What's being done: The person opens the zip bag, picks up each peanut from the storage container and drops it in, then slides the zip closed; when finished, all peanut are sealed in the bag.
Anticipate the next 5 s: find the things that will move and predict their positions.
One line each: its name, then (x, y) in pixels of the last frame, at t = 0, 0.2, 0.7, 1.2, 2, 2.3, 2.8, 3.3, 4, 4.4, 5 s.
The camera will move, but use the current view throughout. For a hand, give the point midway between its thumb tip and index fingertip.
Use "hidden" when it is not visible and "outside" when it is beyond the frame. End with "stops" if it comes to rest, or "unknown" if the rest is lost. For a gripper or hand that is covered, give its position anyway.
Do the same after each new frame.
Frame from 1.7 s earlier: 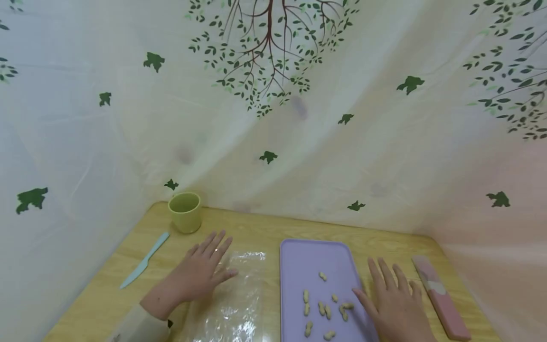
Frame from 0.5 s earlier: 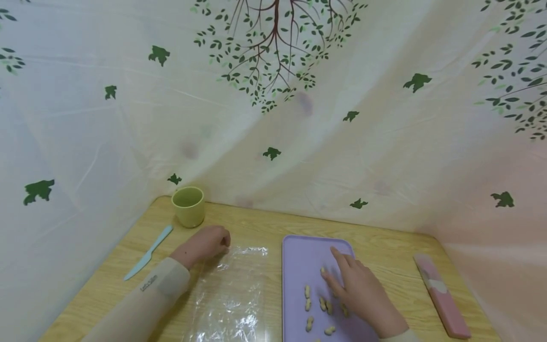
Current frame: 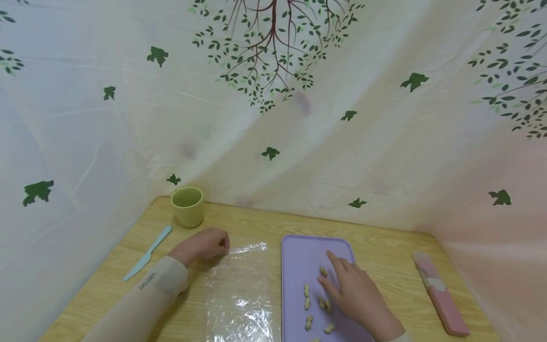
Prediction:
clear plastic zip bag: (239, 297) (240, 298) (250, 310) (266, 310) (268, 310) (267, 310) (266, 310) (269, 311) (269, 312) (270, 312) (274, 312)
left hand: (228, 251) (229, 251) (244, 267) (267, 271) (281, 269) (281, 269) (284, 268) (289, 270) (288, 269) (290, 270) (293, 271)
right hand: (324, 264) (322, 263) (300, 261) (292, 277) (295, 273) (294, 274) (294, 273) (297, 271) (296, 275) (294, 275) (296, 270)

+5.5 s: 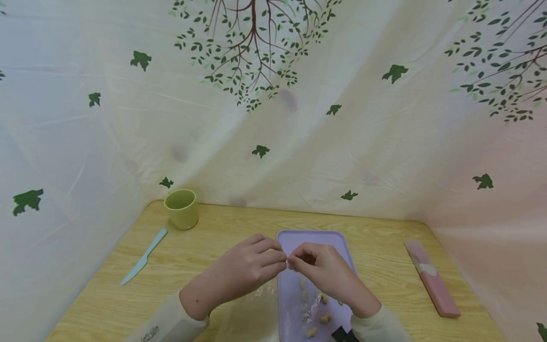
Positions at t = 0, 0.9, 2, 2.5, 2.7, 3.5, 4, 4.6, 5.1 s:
clear plastic zip bag: (268, 305) (271, 304) (280, 301) (280, 301) (280, 301) (267, 303) (271, 306) (274, 304) (277, 298)
left hand: (285, 264) (286, 262) (284, 264) (285, 265) (286, 266) (287, 258) (288, 266) (294, 279) (290, 288)
right hand: (288, 262) (286, 258) (291, 253) (293, 250) (295, 247) (293, 258) (292, 257) (303, 246) (308, 239)

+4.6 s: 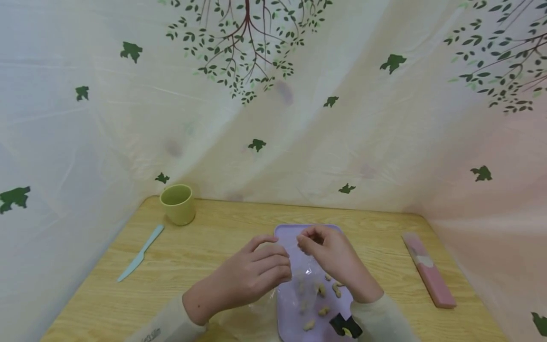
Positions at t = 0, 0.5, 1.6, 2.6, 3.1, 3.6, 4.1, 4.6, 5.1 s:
clear plastic zip bag: (270, 298) (273, 292) (265, 288) (257, 286) (250, 277) (246, 274) stops
left hand: (290, 274) (286, 283) (274, 255) (259, 239) (255, 239) (258, 244) (260, 241) (258, 239) (258, 237)
right hand: (299, 240) (305, 233) (302, 231) (291, 246) (285, 257) (291, 257) (326, 238) (335, 253) (325, 255)

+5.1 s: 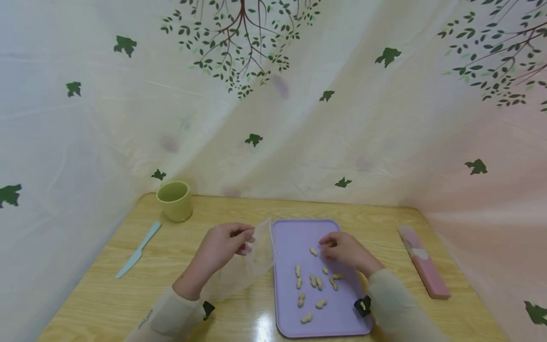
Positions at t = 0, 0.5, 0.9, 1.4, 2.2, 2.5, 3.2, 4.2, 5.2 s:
peanut in shell: (314, 252) (313, 250) (312, 250) (312, 248) (282, 238) (277, 241) hidden hidden hidden
right hand: (322, 249) (315, 251) (313, 252) (313, 251) (284, 239) (278, 242) (300, 233) (327, 262) (325, 271)

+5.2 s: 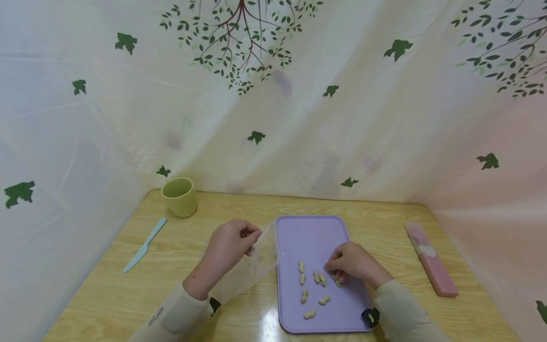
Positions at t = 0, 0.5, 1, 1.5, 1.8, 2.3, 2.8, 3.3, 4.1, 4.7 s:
small peanut in shell: (327, 268) (324, 259) (289, 248) (282, 247) hidden hidden hidden hidden hidden hidden
peanut in shell: (341, 274) (341, 274) (341, 274) (341, 274) (341, 274) (341, 274) (341, 274) (341, 274) (338, 273) (333, 251)
right hand: (329, 269) (324, 258) (290, 246) (283, 246) (292, 244) (322, 243) (344, 263) (346, 275) (342, 277) (335, 253)

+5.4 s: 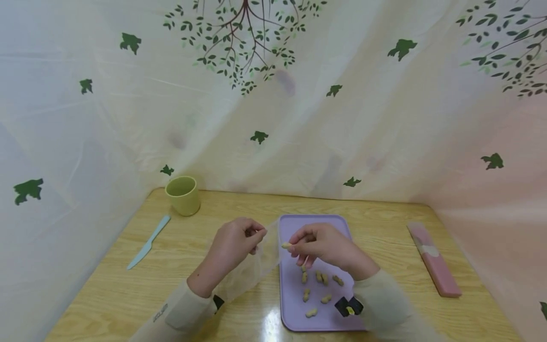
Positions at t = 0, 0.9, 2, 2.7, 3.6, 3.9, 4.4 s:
peanut in shell: (304, 267) (304, 267) (303, 266) (301, 267) (284, 246) (280, 246) hidden
right hand: (292, 248) (302, 243) (305, 262) (302, 264) (285, 241) (281, 243) (301, 239)

